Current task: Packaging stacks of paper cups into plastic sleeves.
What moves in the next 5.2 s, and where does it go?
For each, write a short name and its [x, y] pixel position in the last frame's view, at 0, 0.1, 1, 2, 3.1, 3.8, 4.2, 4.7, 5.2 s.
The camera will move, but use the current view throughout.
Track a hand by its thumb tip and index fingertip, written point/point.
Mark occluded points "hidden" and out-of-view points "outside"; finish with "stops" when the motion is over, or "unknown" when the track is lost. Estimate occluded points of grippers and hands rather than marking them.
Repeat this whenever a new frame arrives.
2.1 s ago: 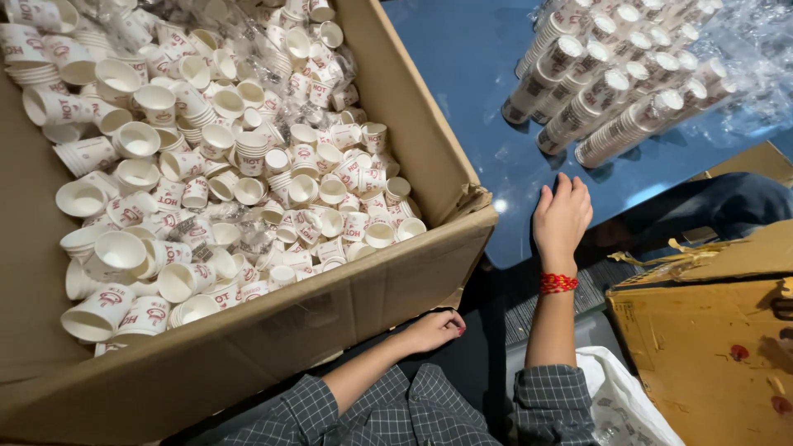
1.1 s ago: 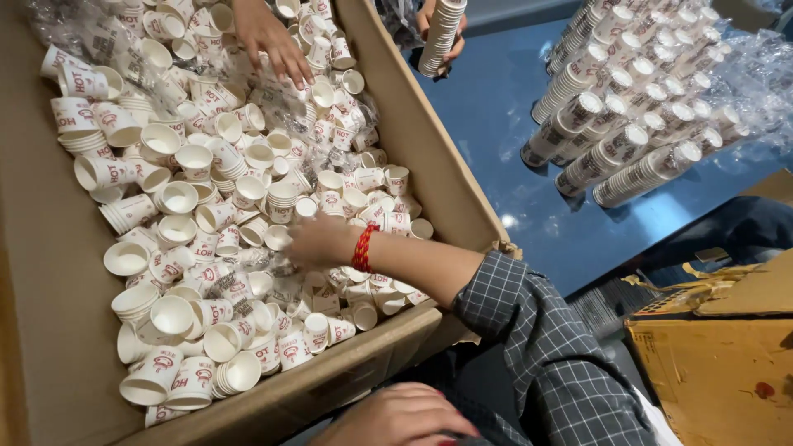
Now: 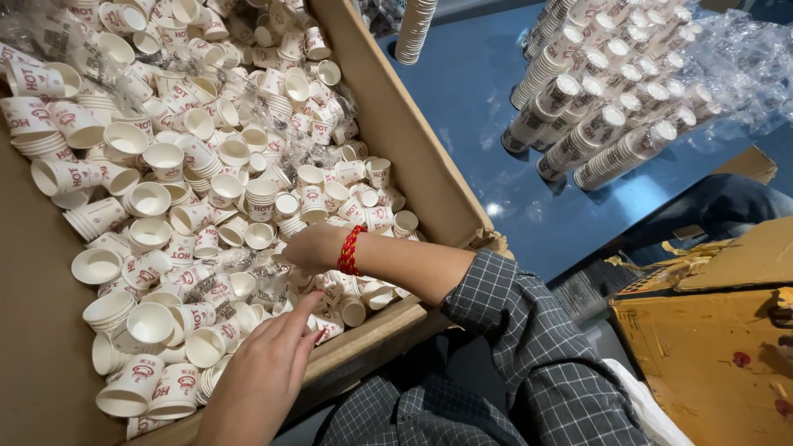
short stack of printed paper cups: hidden hidden [289, 328] [297, 304] [306, 333] [309, 332] [304, 335] [306, 331] [300, 335]
crumpled clear plastic sleeve: [229, 275] [229, 275] [229, 275] [229, 275] [229, 275] hidden hidden [264, 275] [264, 265]
left hand: [315, 336]/[312, 289] [314, 335]/[312, 289] [306, 328]/[283, 289] [316, 319]/[277, 257] [254, 240]/[243, 196] [254, 330]/[260, 311] [259, 269]/[262, 265] [231, 295]/[266, 270] [254, 233]/[251, 243]
right hand: [306, 271]/[295, 259] [299, 264]/[291, 258] [301, 321]/[290, 302] [323, 282]/[307, 267] [304, 331]/[296, 317] [311, 325]/[304, 313] [305, 329]/[294, 317] [307, 326]/[294, 314] [302, 328]/[286, 315]

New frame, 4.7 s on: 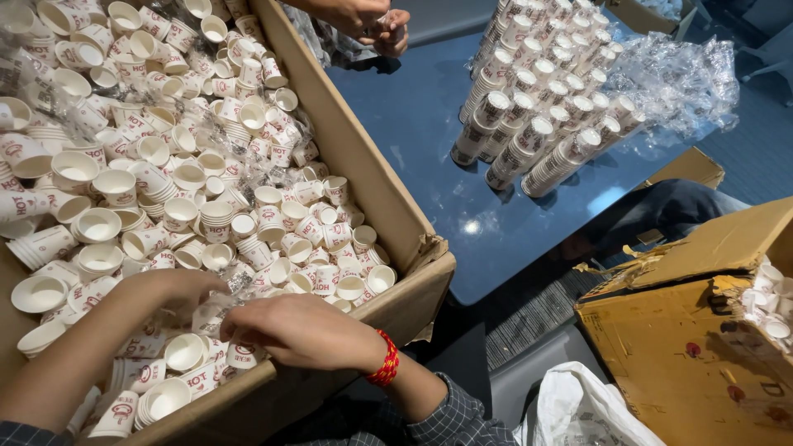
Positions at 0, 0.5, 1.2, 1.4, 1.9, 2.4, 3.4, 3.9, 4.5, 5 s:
short stack of printed paper cups: [243, 354] [235, 358] [287, 236] [284, 242] [295, 258] [275, 287] [274, 293] [289, 232] [287, 245] [291, 255]
few nested white paper cups: hidden hidden [207, 194] [253, 237] hidden hidden hidden hidden hidden hidden
white paper cup with red print: hidden hidden hidden hidden hidden hidden hidden [244, 209] [243, 232] [275, 258]
crumpled clear plastic sleeve: [221, 304] [212, 292] [244, 298] [244, 298] [231, 294] [224, 292] [229, 309] [209, 315] hidden hidden
left hand: [188, 327]/[226, 298] [204, 261]/[203, 273] [217, 215]/[212, 159] [256, 262]/[256, 192] [285, 294]/[306, 187] [217, 296]/[216, 261] [210, 301]/[226, 295] [246, 234]/[223, 209] [246, 261]/[253, 208] [292, 289]/[310, 212]
right hand: [243, 348]/[230, 338] [236, 351]/[220, 340] [308, 250]/[292, 227] [303, 248]/[289, 230] [279, 271]/[280, 238] [252, 305]/[245, 274] [256, 310]/[246, 287] [310, 248]/[301, 223] [312, 258]/[298, 228] [303, 262]/[292, 232]

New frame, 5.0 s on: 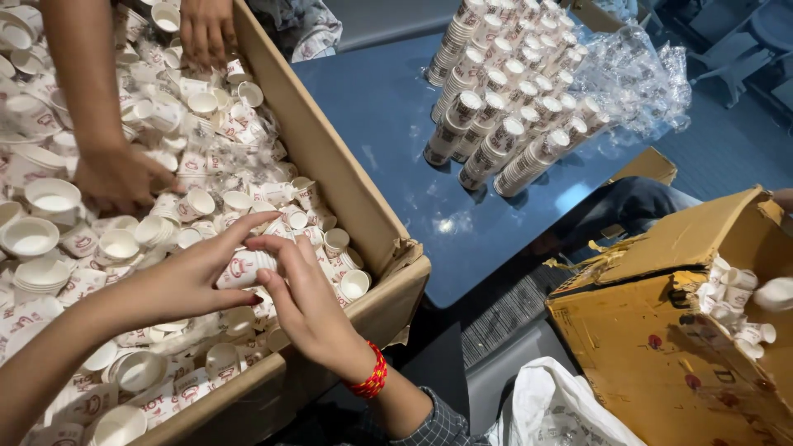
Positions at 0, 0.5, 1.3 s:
short stack of printed paper cups: [253, 268] [244, 290] [244, 289]
white paper cup with red print: [235, 271] [226, 298] [227, 296]
left hand: [255, 302]/[274, 221] [212, 316]/[232, 302] [245, 331]/[253, 329]
right hand: [264, 275]/[252, 244] [242, 301]/[240, 262] [241, 299]/[238, 266]

